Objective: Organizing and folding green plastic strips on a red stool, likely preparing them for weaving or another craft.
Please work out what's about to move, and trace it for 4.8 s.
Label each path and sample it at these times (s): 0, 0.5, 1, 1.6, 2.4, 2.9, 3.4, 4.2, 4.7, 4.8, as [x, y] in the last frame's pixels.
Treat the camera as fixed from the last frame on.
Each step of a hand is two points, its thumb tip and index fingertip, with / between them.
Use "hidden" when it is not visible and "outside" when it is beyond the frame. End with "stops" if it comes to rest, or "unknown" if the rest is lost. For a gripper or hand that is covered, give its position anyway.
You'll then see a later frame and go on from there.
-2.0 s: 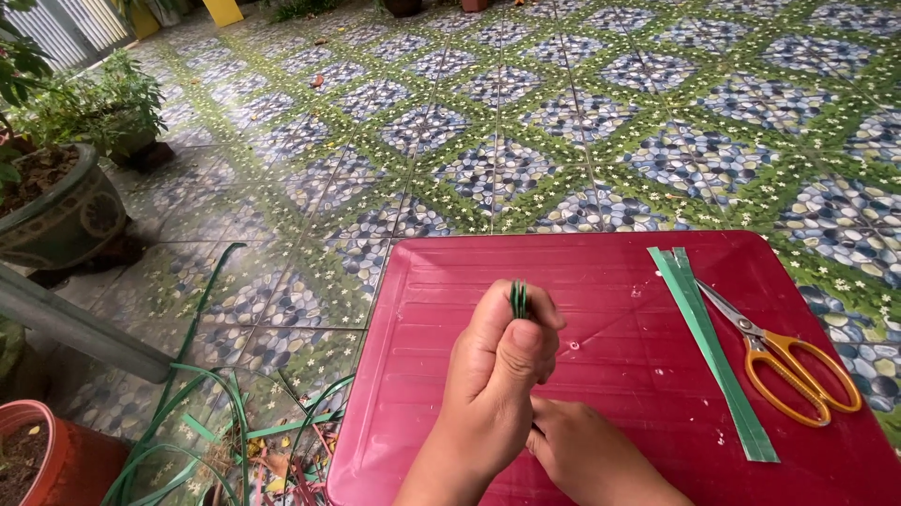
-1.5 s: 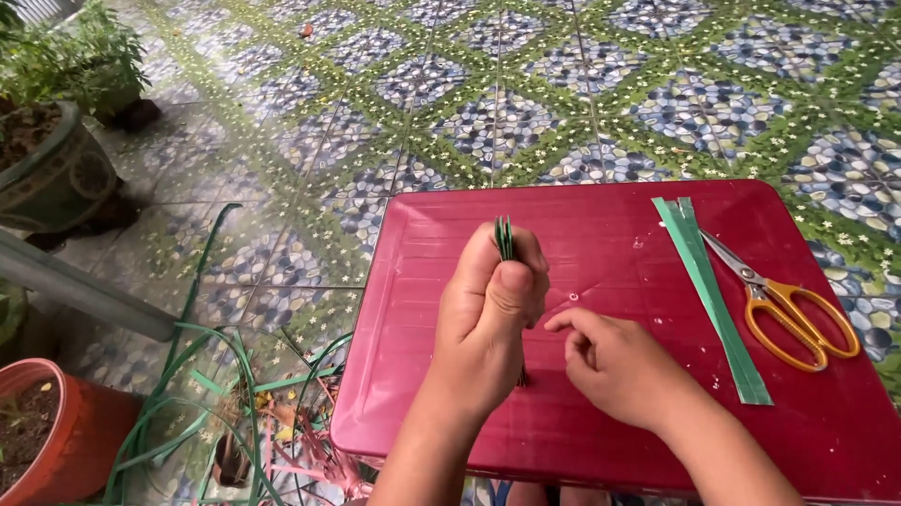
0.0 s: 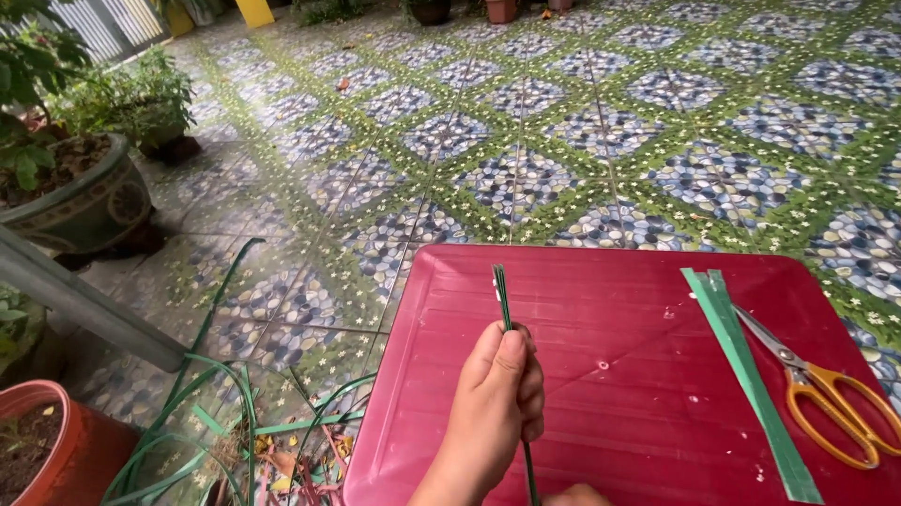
small bundle of green plastic strips: [517, 379] [501, 380] [525, 395] [588, 435] [611, 432] [613, 435] [612, 437] [589, 430] [450, 348] [441, 348]
single green plastic strip: hidden hidden hidden hidden hidden hidden [657, 394] [672, 375] [726, 401] [698, 408]
left hand: [518, 331]/[526, 362] [503, 338]/[513, 360] [538, 359]/[536, 386] [612, 418]/[610, 447] [623, 440]/[622, 464] [628, 446]/[631, 469] [625, 448]/[622, 473] [602, 439]/[576, 455] [440, 346]/[444, 313] [433, 342]/[433, 312]

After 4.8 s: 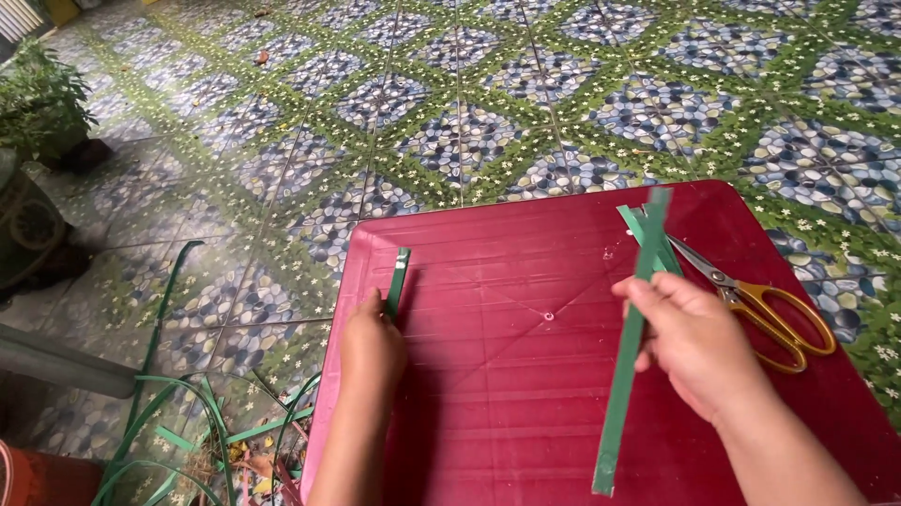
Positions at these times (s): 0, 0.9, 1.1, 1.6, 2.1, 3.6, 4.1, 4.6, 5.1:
small bundle of green plastic strips: [386, 326] [373, 367] stops
single green plastic strip: [629, 342] [471, 381] [468, 379] [468, 377] [447, 340] hidden hidden hidden hidden
thick bundle of green plastic strips: [669, 267] [669, 267] [659, 310] [653, 305] [456, 344] [512, 355] [447, 368] hidden [345, 366]
left hand: [376, 321]/[373, 291] [463, 321]/[486, 312] [459, 319]/[480, 310] [454, 319]/[475, 308] [465, 326]/[474, 300] [476, 391]/[552, 351] [484, 371]/[536, 341] [516, 371]/[553, 342] [515, 356]/[535, 340]
right hand: [633, 287]/[613, 293] [675, 337]/[710, 341] [684, 340]/[692, 335] [685, 334]/[685, 332] [523, 384]/[538, 396] [572, 414]/[571, 422] [535, 366]/[539, 376] unknown

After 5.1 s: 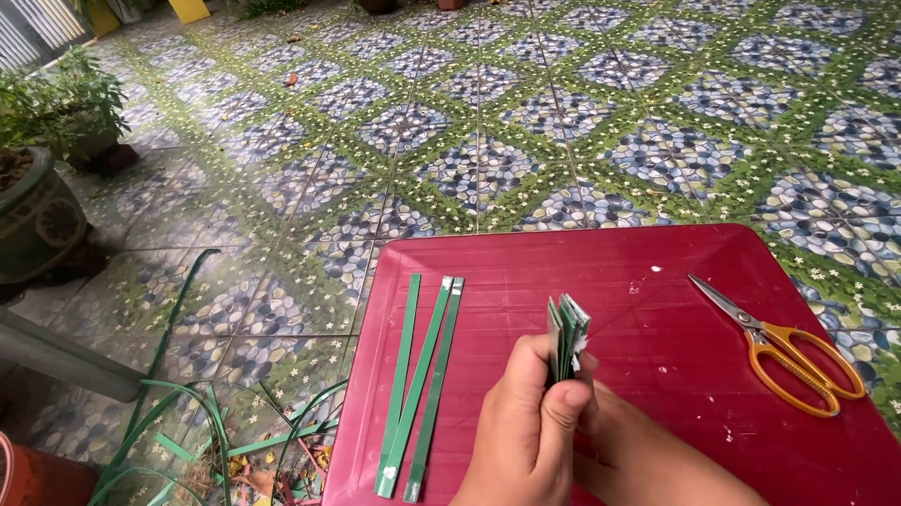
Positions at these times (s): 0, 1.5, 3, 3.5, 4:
thick bundle of green plastic strips: [567, 363] [541, 356] [502, 423] [500, 425] [482, 426]
left hand: [579, 381]/[588, 367] [554, 346]/[570, 329] [475, 322]/[504, 342] [453, 304]/[475, 324] [411, 303]/[431, 318]

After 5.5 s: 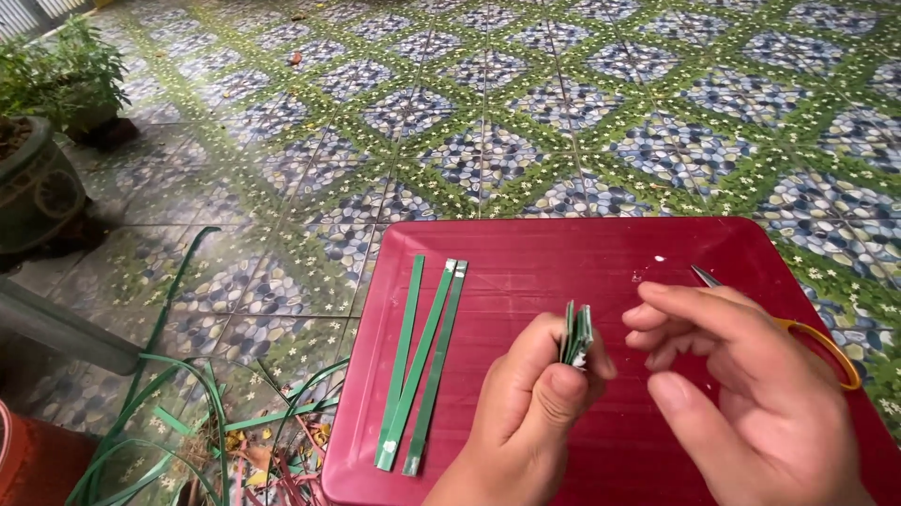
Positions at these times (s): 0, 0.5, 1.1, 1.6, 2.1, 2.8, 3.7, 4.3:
thick bundle of green plastic strips: [576, 351] [610, 358] [610, 355] [621, 360] [623, 369] [624, 369] [614, 371] [617, 355]
left hand: [565, 371]/[605, 374] [598, 382]/[646, 362] [592, 380]/[636, 345] [601, 387]/[637, 361] [606, 389]/[641, 370] [607, 391]/[646, 360] [603, 385]/[634, 363] [603, 394]/[633, 369]
right hand: [657, 372]/[644, 292] [648, 399]/[621, 317] [621, 376]/[626, 320] [639, 374]/[634, 336] [638, 383]/[622, 333] [636, 372]/[618, 331] [623, 372]/[606, 325] [611, 365]/[596, 335]

